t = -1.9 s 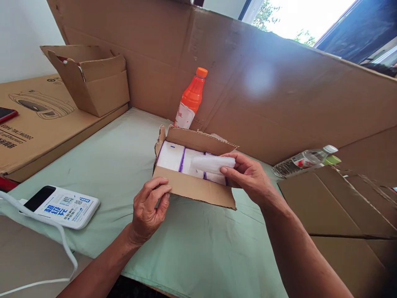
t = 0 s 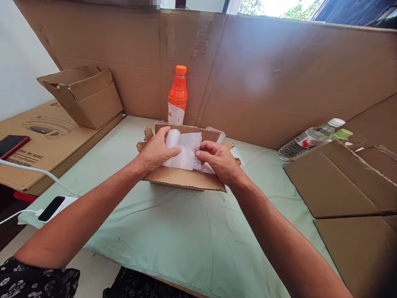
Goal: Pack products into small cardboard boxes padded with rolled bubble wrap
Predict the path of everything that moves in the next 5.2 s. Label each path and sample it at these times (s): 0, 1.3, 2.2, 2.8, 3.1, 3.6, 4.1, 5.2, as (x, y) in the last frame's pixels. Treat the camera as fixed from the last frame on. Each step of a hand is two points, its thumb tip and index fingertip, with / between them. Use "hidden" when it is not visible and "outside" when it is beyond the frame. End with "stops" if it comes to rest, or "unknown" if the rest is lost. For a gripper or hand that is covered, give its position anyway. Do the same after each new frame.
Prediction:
small cardboard box of white and purple packs: (183, 162) (183, 162) (183, 162) (183, 161) (183, 160) (193, 173) (167, 186) (264, 227)
bubble wrap sheet: (185, 149) (189, 155) (184, 154) (184, 154) (184, 154) (190, 167) (171, 178) (264, 216)
left hand: (179, 149)/(172, 129) (181, 156)/(171, 152) (159, 142)/(163, 137) (158, 167)/(155, 149) (154, 164)/(148, 148) (158, 182)/(153, 162) (149, 198)/(142, 176) (237, 228)/(221, 202)
right hand: (196, 153)/(196, 154) (213, 159)/(209, 158) (230, 159)/(222, 157) (208, 174)/(206, 161) (209, 174)/(214, 158) (217, 193)/(221, 172) (204, 218)/(215, 189) (306, 296)/(376, 281)

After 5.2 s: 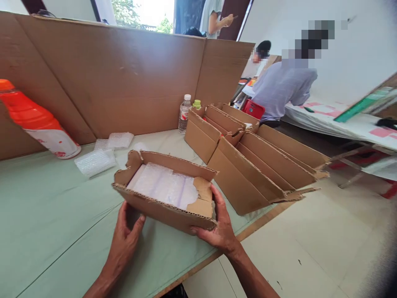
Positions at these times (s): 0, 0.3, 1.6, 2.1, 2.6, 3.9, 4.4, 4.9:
small cardboard box of white and purple packs: (166, 195) (192, 173) (184, 146) (185, 142) (185, 138) stops
bubble wrap sheet: (164, 185) (189, 159) (180, 140) (181, 135) (184, 134) hidden hidden hidden
left hand: (143, 212)/(133, 196) (175, 215)/(168, 188) unknown
right hand: (191, 225)/(212, 185) (195, 197)/(221, 169) (192, 183)/(205, 166) (191, 186)/(199, 167) (191, 186)/(197, 167) unknown

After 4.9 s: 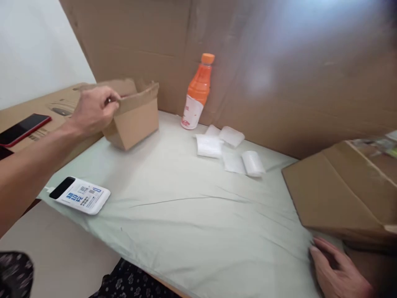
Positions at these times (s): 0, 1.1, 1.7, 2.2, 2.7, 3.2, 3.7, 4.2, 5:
small cardboard box of snack bags: (129, 116) (176, 165) (195, 170) (203, 167) (213, 163) (219, 155) stops
long bubble wrap strip: (246, 163) (246, 163) (264, 167) (306, 249) (306, 249) (276, 239) (225, 241) (225, 239) (220, 224)
left hand: (121, 99)/(120, 102) (158, 194)/(149, 178) (171, 196)/(165, 185) unknown
right hand: (320, 243)/(315, 241) (207, 208)/(209, 184) (268, 174)/(263, 173) (327, 286)/(314, 270) (235, 190)/(233, 182) (273, 231)/(273, 228) (191, 275)/(183, 246) (214, 256)/(207, 239) (197, 219)/(190, 205)

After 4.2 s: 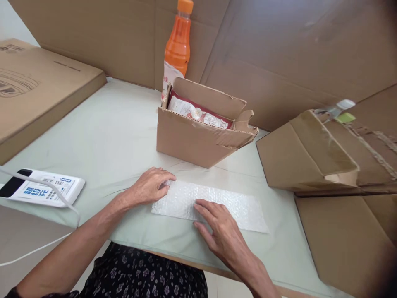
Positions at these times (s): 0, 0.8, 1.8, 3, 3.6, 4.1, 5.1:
long bubble wrap strip: (208, 205) (203, 193) (200, 211) (154, 183) (156, 198) (153, 198) (150, 199)
left hand: (166, 185)/(175, 181) (167, 176)/(174, 177) (143, 169)/(150, 160) (153, 195)/(151, 173) (151, 235)/(154, 208) (147, 220)/(151, 212) (144, 216)/(148, 208)
right hand: (199, 220)/(192, 208) (183, 193)/(176, 182) (228, 222)/(224, 201) (187, 204)/(174, 192) (179, 214)/(171, 213) (170, 214)/(165, 210) (167, 213)/(163, 209)

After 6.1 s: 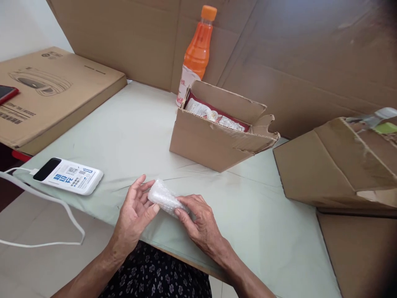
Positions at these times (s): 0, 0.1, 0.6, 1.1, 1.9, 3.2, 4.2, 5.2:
long bubble wrap strip: (166, 199) (167, 197) (169, 208) (181, 203) (194, 177) (187, 185) (198, 179) (372, 56)
left hand: (158, 202)/(145, 177) (160, 201)/(149, 176) (167, 204)/(163, 181) (168, 198)/(169, 184) (175, 198)/(180, 188) (175, 200)/(178, 184) (175, 200)/(181, 192) (175, 199)/(182, 193)
right hand: (177, 209)/(172, 203) (177, 209)/(172, 204) (176, 218)/(176, 195) (189, 209)/(184, 201) (202, 183)/(198, 177) (192, 190)/(188, 186) (204, 184)/(203, 181) (326, 97)/(342, 82)

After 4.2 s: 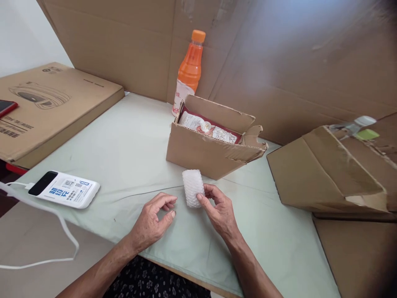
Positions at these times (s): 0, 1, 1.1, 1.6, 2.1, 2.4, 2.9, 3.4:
small cardboard box of snack bags: (211, 140) (211, 140) (211, 140) (211, 140) (211, 140) (211, 140) (211, 140) (222, 145)
long bubble wrap strip: (194, 188) (329, 86) (271, 102) (221, 156) (210, 128) (201, 141) (207, 138) (220, 144)
left hand: (171, 210)/(178, 202) (172, 209)/(178, 203) (172, 210)/(179, 203) (174, 211)/(180, 204) (172, 213)/(181, 201) (172, 213)/(180, 202) (170, 193)/(166, 173) (193, 155)/(189, 143)
right hand: (200, 193)/(198, 190) (301, 114)/(313, 101) (275, 122)/(272, 116) (245, 160)/(233, 164) (222, 131)/(221, 136) (212, 141)/(208, 144) (303, 138)/(296, 135) (239, 175)/(241, 166)

